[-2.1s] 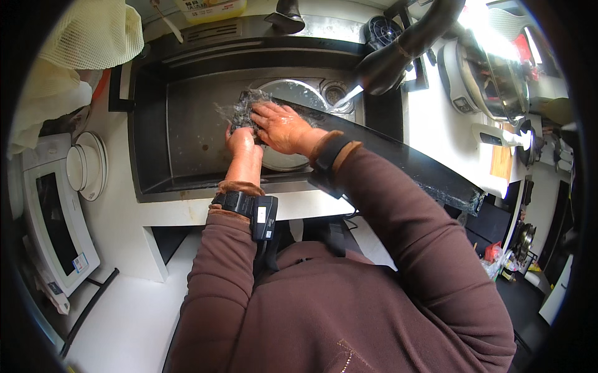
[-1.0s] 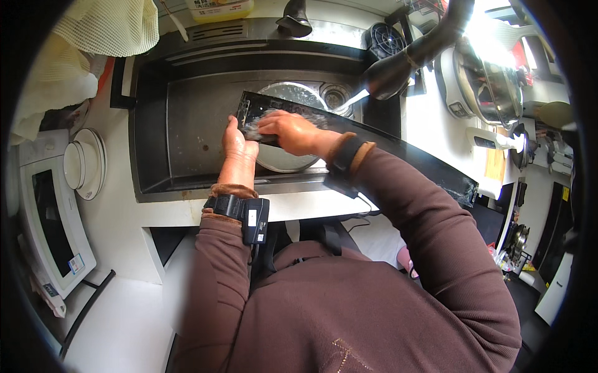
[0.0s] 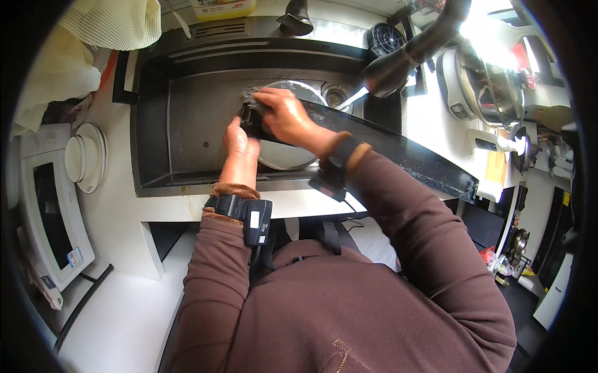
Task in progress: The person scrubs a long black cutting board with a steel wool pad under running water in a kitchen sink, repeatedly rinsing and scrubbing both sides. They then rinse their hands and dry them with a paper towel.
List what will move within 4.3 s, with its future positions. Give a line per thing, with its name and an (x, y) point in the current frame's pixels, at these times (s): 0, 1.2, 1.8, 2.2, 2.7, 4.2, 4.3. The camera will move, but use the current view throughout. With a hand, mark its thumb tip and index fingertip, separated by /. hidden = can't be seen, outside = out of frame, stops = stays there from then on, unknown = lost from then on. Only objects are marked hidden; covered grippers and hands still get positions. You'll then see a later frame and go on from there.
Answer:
long black board: (367, 137) (372, 149) (369, 151) (367, 146) (370, 140) (365, 139) (370, 140)
steel wool pad: (252, 100) (275, 134) (308, 143) (251, 109) (317, 124) (267, 109) (276, 116)
left hand: (235, 114)/(243, 107) (245, 110)/(243, 106) (241, 118)/(242, 116) (253, 121)/(250, 118) (251, 113)/(254, 105) (259, 116)/(259, 111) (247, 125)/(252, 118)
right hand: (272, 116)/(257, 97) (286, 151)/(279, 141) (314, 164)/(306, 146) (251, 141)/(250, 119) (326, 147)/(319, 119) (278, 127)/(268, 107) (293, 133)/(281, 114)

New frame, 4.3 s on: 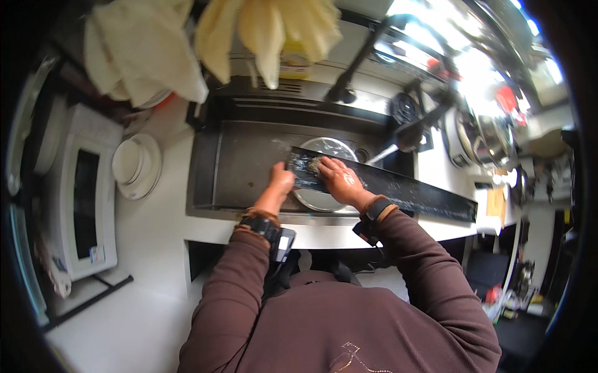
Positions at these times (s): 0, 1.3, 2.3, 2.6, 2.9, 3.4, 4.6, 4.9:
long black board: (391, 188) (387, 189) (388, 187) (382, 188) (389, 187) (386, 192) (354, 189) (359, 189)
steel wool pad: (319, 166) hidden (301, 159) (277, 167) (327, 154) (331, 170) (348, 194) (372, 193)
left hand: (292, 172)/(296, 166) (271, 166)/(275, 163) (282, 179)/(286, 166) (277, 174)/(281, 169) (280, 179)/(280, 163) (279, 171)/(281, 167) (285, 177)/(283, 176) (255, 174)/(254, 172)
right hand: (331, 181)/(323, 165) (269, 169)/(270, 162) (306, 167)/(300, 154) (286, 167)/(278, 159) (333, 162)/(330, 160) (332, 189)/(333, 171) (356, 207)/(354, 203) (382, 201)/(381, 201)

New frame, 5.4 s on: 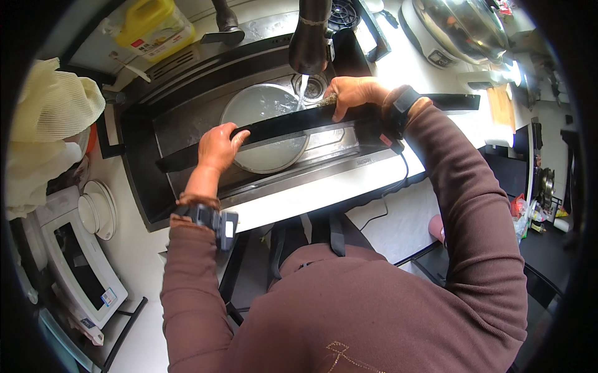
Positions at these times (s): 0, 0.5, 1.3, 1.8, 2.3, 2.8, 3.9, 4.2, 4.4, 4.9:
long black board: (313, 118) (323, 128) (315, 147) (303, 149) (308, 145) (312, 150) (299, 145) (302, 145) (296, 138) (301, 116)
steel wool pad: (329, 99) (336, 81) (360, 110) (329, 116) (320, 120) (323, 129) hidden hidden hidden hidden
stainless steel bowl: (265, 128) (265, 128) (265, 128) (265, 128) (266, 123) (269, 107) (162, 120) (142, 191) (141, 232) (125, 264)
left hand: (247, 134)/(236, 131) (253, 114)/(242, 129) (227, 130)/(220, 144) (231, 136)/(226, 145) (227, 140)/(225, 137) (223, 112)/(214, 114) (143, 172)/(138, 172) (148, 239)/(140, 231) (159, 277)/(153, 272) (183, 259)/(181, 256)
right hand: (337, 119)/(329, 111) (338, 100)/(335, 80) (357, 121)/(357, 115) (327, 124)/(337, 118) (330, 143)/(332, 126) (332, 145)/(330, 133) (328, 125)/(327, 113) (327, 122)/(332, 114) (326, 115)/(331, 105) (322, 93)/(321, 80)

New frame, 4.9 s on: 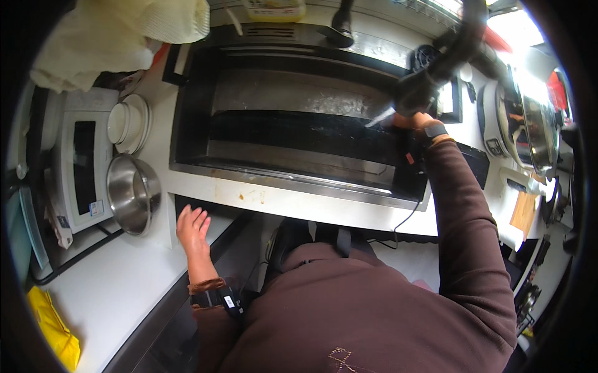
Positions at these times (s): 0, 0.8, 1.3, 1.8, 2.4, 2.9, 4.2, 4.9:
long black board: (360, 137) (372, 149) (366, 150) (363, 149) (371, 148) (377, 148) hidden (364, 151)
steel wool pad: hidden (417, 147) (389, 138) (380, 138) (433, 154) (451, 162) (464, 165) (420, 147)
left hand: (190, 209)/(188, 205) (324, 162)/(331, 120) stops
right hand: (388, 127)/(391, 115) (406, 148)/(407, 137) (368, 141)/(369, 142) (360, 145)/(359, 137) (422, 169)/(430, 149) (440, 170)/(446, 151) (448, 164)/(459, 153) (407, 157)/(408, 137)

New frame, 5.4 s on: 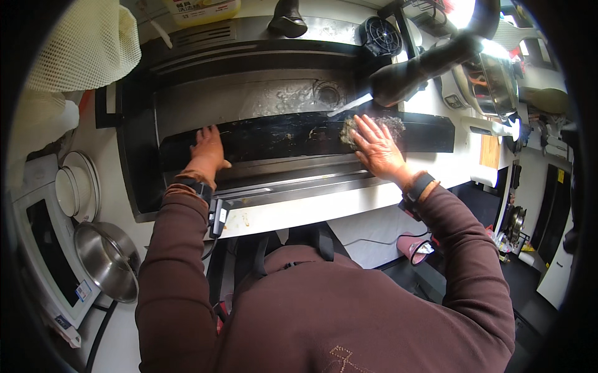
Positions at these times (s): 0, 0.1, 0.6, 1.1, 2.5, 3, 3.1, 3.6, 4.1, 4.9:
long black board: (313, 134) (307, 134) (318, 155) (315, 154) (350, 139) (343, 141) (347, 142) (341, 141) (344, 137) (357, 124)
steel wool pad: (368, 131) (337, 123) (345, 131) (348, 133) (370, 123) (364, 127) (346, 125) (363, 129) (245, 129) (252, 123)
left hand: (228, 168)/(212, 123) (225, 165)/(210, 126) (219, 171)/(214, 134) (234, 143)/(224, 127) (214, 95)/(217, 89) (208, 104)/(208, 94) (208, 107)/(208, 96) (209, 107)/(209, 96) (172, 86)/(213, 88) (214, 89)/(225, 87)
right hand: (359, 152)/(353, 130) (326, 144)/(323, 120) (347, 147)/(340, 125) (349, 155)/(348, 141) (346, 116)/(354, 113) (331, 122)/(338, 115) (314, 121)/(324, 112) (333, 124)/(335, 113) (244, 161)/(223, 142) (222, 148)/(217, 119)

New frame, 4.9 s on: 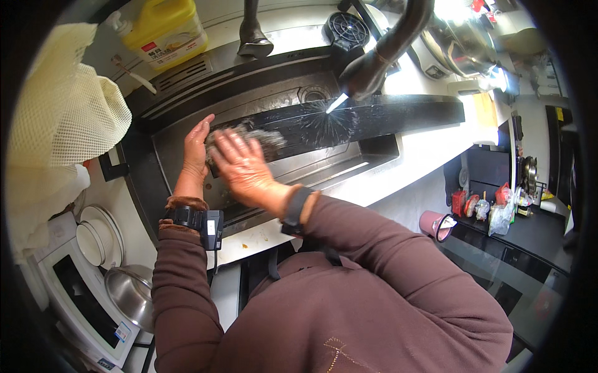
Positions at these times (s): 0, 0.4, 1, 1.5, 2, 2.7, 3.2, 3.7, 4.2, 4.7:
long black board: (346, 120) (338, 127) (338, 125) (336, 121) (325, 127) (320, 152) (367, 129) (375, 137) (357, 138) (328, 143)
steel wool pad: (248, 145) (364, 123) (392, 113) (275, 148) (221, 161) (366, 127) (386, 139) (424, 142) (381, 149) (424, 135)
left hand: (205, 121)/(215, 117) (204, 133)/(205, 134) (200, 140)/(203, 143) (182, 141)/(191, 140) (157, 151)/(200, 141) (186, 142)/(186, 138) (207, 133)/(192, 138) (231, 145)/(230, 140) (293, 153)/(291, 148) (236, 153)/(243, 148)
right hand: (226, 174)/(214, 149) (343, 134)/(342, 110) (382, 121)/(383, 101) (265, 176)/(251, 159) (216, 194)/(194, 187) (367, 150)/(370, 125) (388, 148)/(384, 141) (417, 158)/(413, 152) (384, 160)/(380, 152) (413, 141)/(422, 128)

